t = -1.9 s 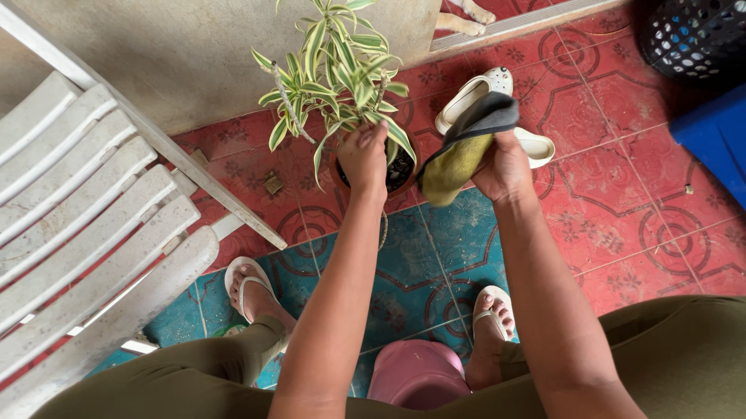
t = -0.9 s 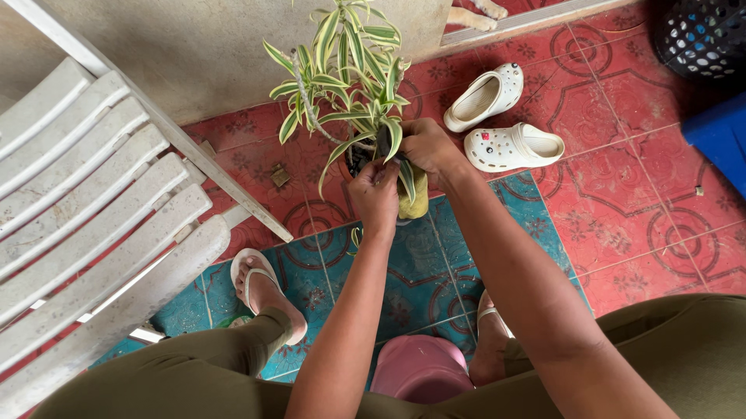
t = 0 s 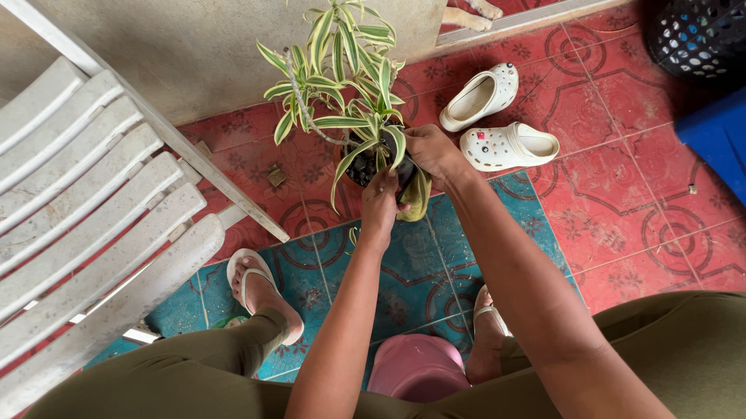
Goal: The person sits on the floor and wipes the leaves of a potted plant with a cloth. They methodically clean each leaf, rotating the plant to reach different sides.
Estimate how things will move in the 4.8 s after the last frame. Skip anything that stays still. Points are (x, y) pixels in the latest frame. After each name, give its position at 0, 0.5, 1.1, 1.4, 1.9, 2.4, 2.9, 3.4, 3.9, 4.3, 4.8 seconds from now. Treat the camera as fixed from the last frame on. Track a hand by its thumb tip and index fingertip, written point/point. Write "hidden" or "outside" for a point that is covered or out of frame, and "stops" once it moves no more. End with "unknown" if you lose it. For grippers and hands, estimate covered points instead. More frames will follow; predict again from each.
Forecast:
yellow-green and gray cloth: (411, 186) (414, 186) (415, 186) (415, 194) (415, 220) (425, 230) (434, 226) (424, 211) (421, 204) (403, 197) (396, 195)
left hand: (391, 169)/(399, 166) (401, 178)/(409, 187) (381, 143)/(388, 148) (388, 132)/(392, 131) (389, 130)/(390, 132) (390, 120)/(394, 125) (386, 111)/(387, 119) (364, 119)/(367, 120) (359, 119)/(344, 98) (366, 117)/(357, 126) (364, 113)/(364, 124)
right hand: (389, 134)/(382, 145) (396, 137)/(387, 143) (398, 149)/(392, 140) (406, 154)/(401, 150) (413, 189)/(400, 186) (421, 191)/(411, 202) (427, 205)/(420, 203) (442, 182)/(433, 175) (438, 160)/(421, 168) (422, 149)/(401, 156) (411, 150)/(392, 155)

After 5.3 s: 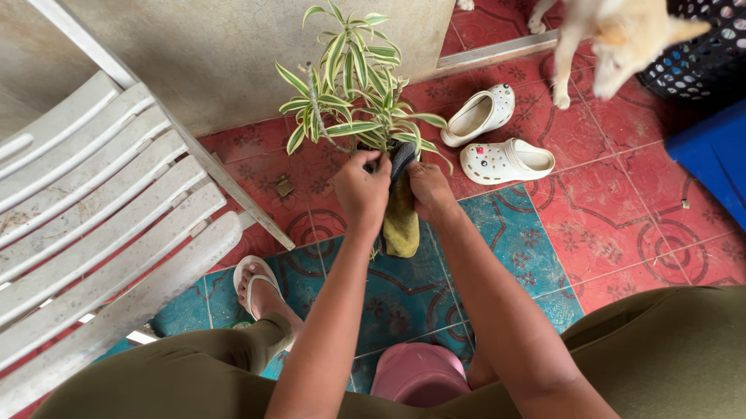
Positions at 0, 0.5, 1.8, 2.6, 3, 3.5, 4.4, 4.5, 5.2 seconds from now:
yellow-green and gray cloth: (400, 209) (407, 200) (448, 200) (393, 210) (392, 207) (392, 211) (394, 213) (395, 211) (394, 238)
left hand: (386, 156)/(378, 153) (390, 167)/(384, 159) (396, 157)/(397, 138) (350, 167)/(347, 158) (305, 172)/(302, 160) (367, 163)/(367, 163) (386, 149)/(387, 155) (386, 147)/(388, 154) (385, 143)/(384, 152)
right hand: (407, 158)/(394, 166) (389, 144)/(394, 155) (436, 149)/(433, 157) (384, 164)/(387, 167) (389, 165)/(391, 178) (381, 177)/(381, 180) (391, 178)/(388, 189) (392, 181)/(388, 193) (388, 212)/(381, 219)

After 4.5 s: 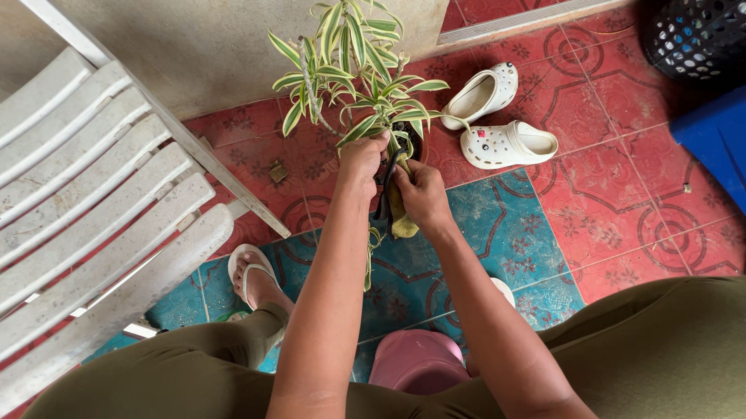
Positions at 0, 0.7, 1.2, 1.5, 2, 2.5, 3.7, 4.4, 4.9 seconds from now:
yellow-green and gray cloth: (396, 198) (395, 226) (412, 243) (441, 221) (474, 184) (429, 188) (403, 193) (403, 197) (407, 232)
left hand: (387, 131)/(389, 139) (385, 127)/(384, 137) (373, 124)/(379, 129) (351, 162)/(353, 161) (444, 204)/(438, 204) (398, 167)/(390, 168) (374, 157)/(368, 159) (392, 138)/(390, 137) (385, 134)/(382, 134)
right hand: (394, 167)/(390, 180) (390, 199)/(382, 206) (422, 235)/(414, 231) (481, 196)/(461, 183) (499, 163)/(480, 158) (452, 152)/(430, 161) (384, 141)/(378, 152) (394, 164)/(389, 176) (407, 205)/(398, 211)

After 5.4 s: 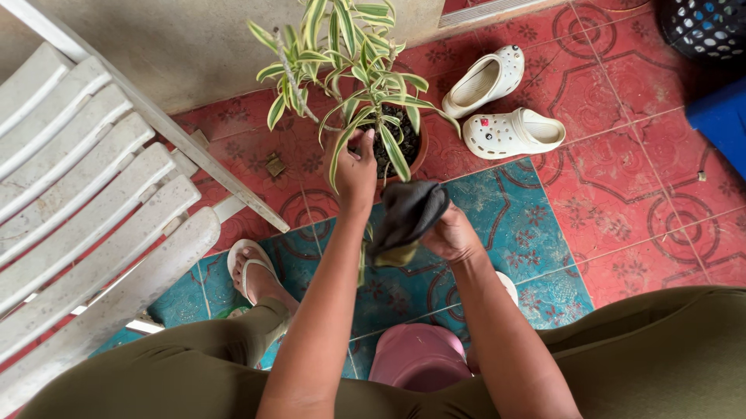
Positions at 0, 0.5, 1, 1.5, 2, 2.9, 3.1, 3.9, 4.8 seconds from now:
yellow-green and gray cloth: (406, 220) (385, 215) (382, 208) (375, 207) (372, 222) (410, 196) (455, 192) (461, 109) (420, 153)
left hand: (371, 133)/(363, 136) (361, 141)/(361, 111) (360, 148)/(370, 122) (364, 143)/(368, 115) (374, 154)/(369, 134) (389, 140)/(386, 121) (409, 169)/(413, 155) (417, 175)/(424, 169) (412, 183)/(410, 177)
right hand: (430, 199)/(414, 190) (390, 189)/(382, 179) (387, 158)/(379, 151) (385, 142)/(377, 144) (382, 128)/(387, 137) (434, 178)/(425, 170) (489, 172)/(470, 163) (492, 80)/(479, 83) (411, 143)/(401, 149)

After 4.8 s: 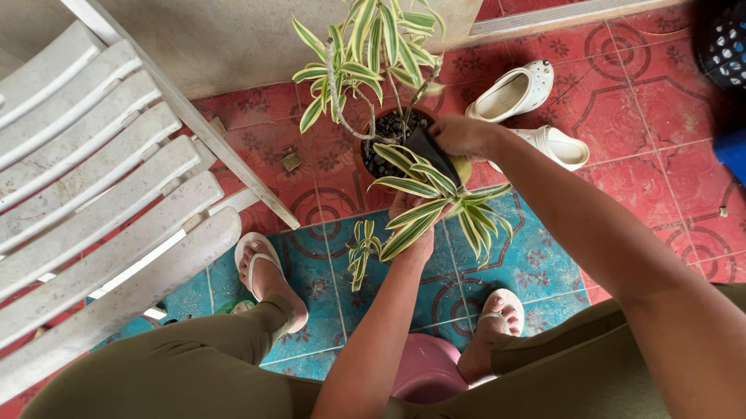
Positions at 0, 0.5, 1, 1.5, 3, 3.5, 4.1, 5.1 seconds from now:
yellow-green and gray cloth: (437, 157) (446, 172) (430, 171) (426, 160) (432, 134) (468, 118) (457, 199) (452, 191)
left hand: (428, 187)/(426, 181) (412, 180)/(417, 176) (419, 179)/(421, 174) (422, 178)/(427, 173) (420, 180)/(425, 170) (402, 176)/(419, 172) (417, 175)/(420, 168) (412, 174)/(414, 173)
right hand: (429, 146)/(418, 152) (415, 168)/(411, 163) (420, 174)/(411, 168) (414, 155)/(407, 159) (424, 96)/(412, 106) (484, 80)/(472, 81) (443, 166)/(433, 165) (429, 176)/(423, 171)

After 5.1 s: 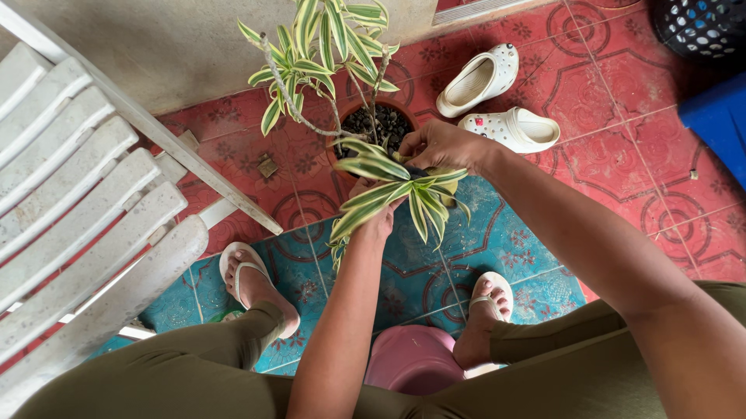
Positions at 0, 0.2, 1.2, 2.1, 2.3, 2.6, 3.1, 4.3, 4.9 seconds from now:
yellow-green and gray cloth: (429, 184) (416, 169) (405, 137) (412, 117) (414, 112) (451, 83) (362, 147) (386, 162) (392, 164)
right hand: (405, 171)/(399, 166) (400, 154)/(394, 158) (394, 121)/(386, 125) (407, 92)/(400, 85) (413, 91)/(407, 86) (449, 42)/(451, 39) (350, 149)/(366, 150) (390, 167)/(378, 161) (407, 173)/(383, 163)

